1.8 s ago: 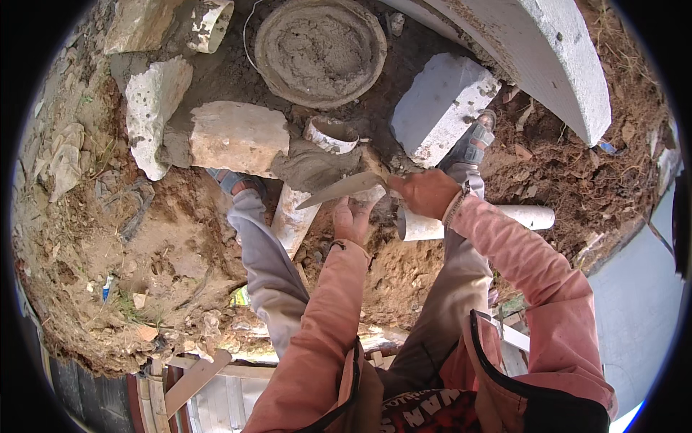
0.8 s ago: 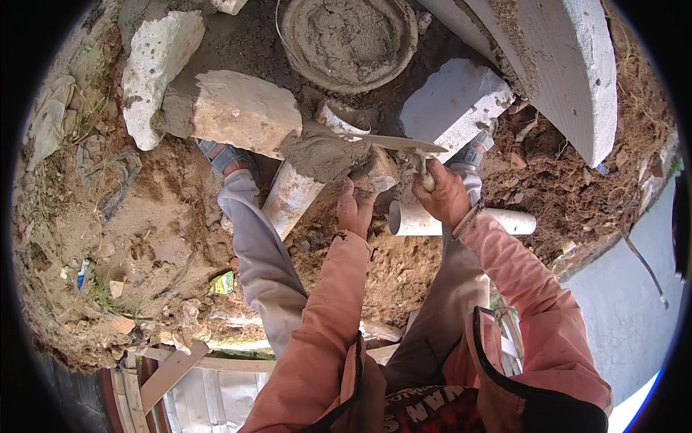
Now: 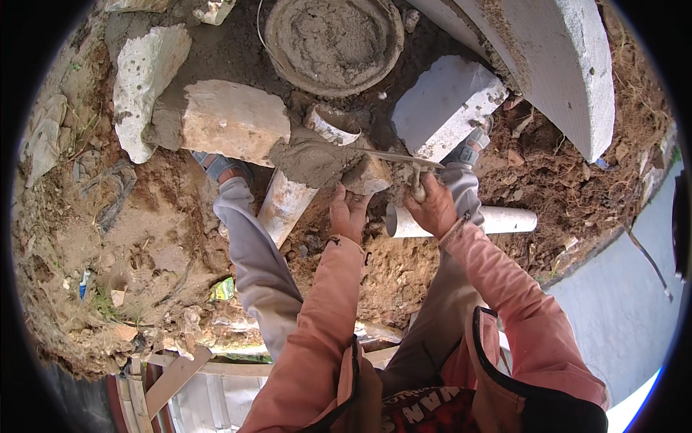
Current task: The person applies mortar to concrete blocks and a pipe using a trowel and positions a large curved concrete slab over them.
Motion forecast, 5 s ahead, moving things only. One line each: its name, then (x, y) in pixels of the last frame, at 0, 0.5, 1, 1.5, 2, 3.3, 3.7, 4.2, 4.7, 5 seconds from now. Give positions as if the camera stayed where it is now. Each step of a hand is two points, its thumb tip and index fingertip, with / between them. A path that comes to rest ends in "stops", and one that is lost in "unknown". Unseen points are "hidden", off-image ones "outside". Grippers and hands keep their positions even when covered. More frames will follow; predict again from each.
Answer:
metal trowel with wooden handle: (402, 160) (396, 179) (395, 31) (383, 41) (359, 64) (249, 150) (214, 122) (221, 145) (209, 127) (261, 141)
left hand: (341, 187)/(347, 178) (331, 199)/(352, 186) (317, 169)/(323, 166) (284, 48)/(284, 40) (276, 66)/(273, 49) (170, 166)/(182, 138) (181, 154)/(199, 134) (175, 160)/(186, 130) (171, 165)/(189, 135) (178, 162)/(193, 136)
right hand: (408, 193)/(413, 176) (417, 207)/(419, 193) (434, 75)/(433, 55) (409, 83)/(411, 67) (365, 88)/(372, 79) (283, 165)/(296, 138) (246, 119)/(253, 143) (269, 160)/(269, 135) (226, 116)/(241, 97) (304, 142)/(309, 123)

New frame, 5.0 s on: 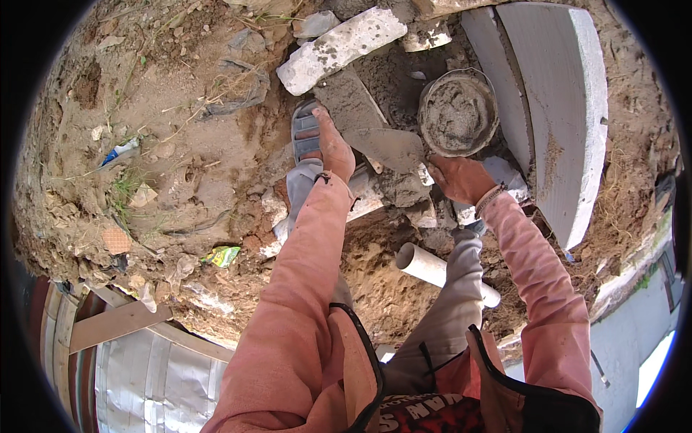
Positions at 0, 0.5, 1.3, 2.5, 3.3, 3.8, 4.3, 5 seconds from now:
metal trowel with wooden handle: (398, 152) (492, 113) (445, 140) (443, 202) (435, 194) (431, 196) (410, 141) (432, 212)
left hand: (307, 118)/(320, 107) (427, 127)/(410, 106) (423, 108)/(422, 96) (358, 166)/(357, 160) (351, 165)/(358, 152) (351, 168)/(356, 163) (352, 169)/(355, 167) (351, 167)/(345, 163)
right hand: (435, 171)/(436, 161) (494, 148)/(496, 139) (443, 147)/(445, 142) (442, 246)/(449, 228) (467, 213)/(465, 199) (458, 212)/(461, 203) (450, 154)/(453, 146) (448, 229)/(442, 234)

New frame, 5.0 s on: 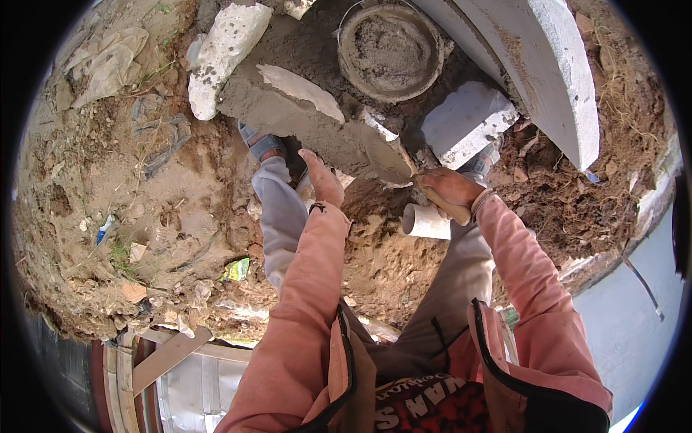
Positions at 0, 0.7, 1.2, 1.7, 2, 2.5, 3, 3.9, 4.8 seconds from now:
metal trowel with wooden handle: (398, 170) (432, 163) (428, 160) (444, 180) (490, 195) (336, 81) (478, 191) (429, 237) (411, 78)
round mortar bucket with wire handle: (390, 52) (390, 52) (390, 52) (390, 52) (390, 52) (390, 52) (390, 52) (390, 52) (407, 57)
left hand: (301, 153)/(303, 149) (301, 164)/(305, 160) (316, 160)/(316, 159) (281, 181)/(281, 173) (137, 246)/(131, 232) (98, 230)/(77, 233) (99, 245)/(80, 236) (116, 245)/(96, 227) (359, 33)/(345, 23)
right hand: (422, 183)/(419, 190) (444, 199)/(445, 187) (436, 193)/(436, 184) (455, 218)/(456, 202) (482, 255)/(498, 228) (305, 199)/(375, 147) (432, 258)/(465, 228) (411, 283)/(431, 263) (415, 92)/(421, 81)

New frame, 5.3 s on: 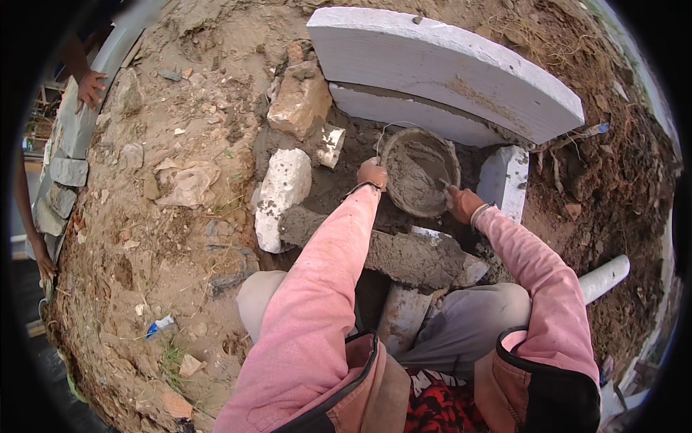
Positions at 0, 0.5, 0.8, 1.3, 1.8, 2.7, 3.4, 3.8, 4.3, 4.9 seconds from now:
metal trowel with wooden handle: (442, 184) (423, 195) (454, 190) (533, 267) (513, 279) (533, 290) (522, 318) (512, 308) (506, 304) (521, 295)
round mortar bucket with wire handle: (419, 172) (416, 174) (396, 170) (412, 175) stops
left hand: (386, 169)/(384, 161) (383, 172)/(382, 160) (356, 161)/(352, 154) (487, 310)/(488, 306) (482, 292)/(486, 286) (477, 292)/(481, 288) (467, 297)/(472, 291) (464, 301)/(468, 297) (458, 301)/(462, 292) (466, 282)/(466, 279)
right hand: (452, 201)/(455, 195) (440, 207)/(434, 211) (477, 220)/(466, 211) (548, 303)/(543, 281) (526, 312)/(530, 293) (533, 332)/(540, 313) (539, 353)/(541, 334) (527, 344)/(531, 327) (532, 329)/(527, 316) (536, 332)/(540, 311)

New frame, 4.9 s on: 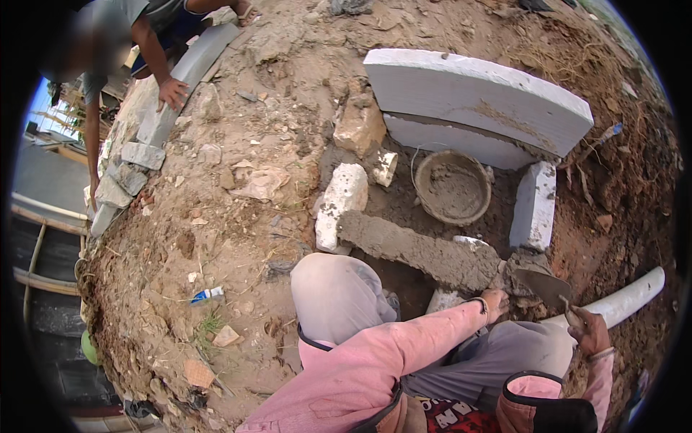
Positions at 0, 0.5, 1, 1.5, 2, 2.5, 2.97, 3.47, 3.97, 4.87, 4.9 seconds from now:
metal trowel with wooden handle: (551, 292) (522, 260) (484, 177) (474, 175) (458, 213) (461, 202) (540, 240) (536, 290) (554, 279) (578, 269) (575, 275)
left hand: (501, 293)/(501, 291) (484, 290)/(480, 296) (431, 254)/(438, 221) (360, 204)/(363, 195) (424, 212)/(422, 207) (416, 198)/(418, 193) (469, 242)/(474, 232) (512, 218)/(521, 236) (517, 219)/(526, 234) stops
right hand: (569, 329)/(571, 308) (539, 304)/(541, 282) (515, 222)/(515, 197) (485, 188)/(488, 184) (466, 221)/(472, 223) (478, 217)/(476, 216) (556, 270)/(554, 260) (543, 324)/(532, 320) (560, 330)/(565, 310) (590, 311)/(588, 292) (587, 317)/(585, 298)

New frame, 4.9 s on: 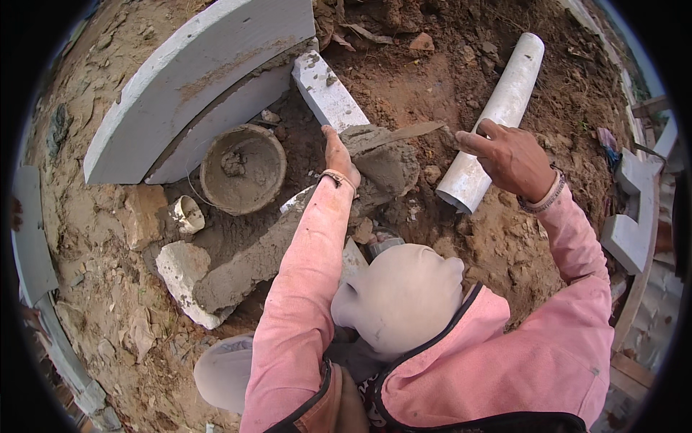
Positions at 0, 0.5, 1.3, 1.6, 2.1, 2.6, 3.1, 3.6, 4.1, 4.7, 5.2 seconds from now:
metal trowel with wooden handle: (427, 129) (449, 182) (402, 109) (425, 165) (390, 112) (106, 211) (193, 148) (200, 166) (194, 206) (191, 192) (200, 196)
left hand: (321, 126)/(343, 129) (319, 128)/(336, 133) (316, 129)/(347, 127) (322, 127)/(345, 126) (311, 115)/(297, 125) (142, 352)/(128, 329) (224, 359)/(220, 353) (187, 320)/(181, 314) (192, 280)/(173, 277) (149, 225)/(134, 221) (146, 230)/(132, 224)
right hand: (484, 157)/(462, 142) (495, 218)/(487, 193) (435, 116)/(437, 127) (468, 164)/(464, 183) (455, 153)/(444, 136) (205, 267)/(191, 186) (253, 185)/(257, 182) (259, 212)/(265, 197) (254, 276)/(250, 212) (238, 301)/(262, 197) (237, 288)/(271, 191)

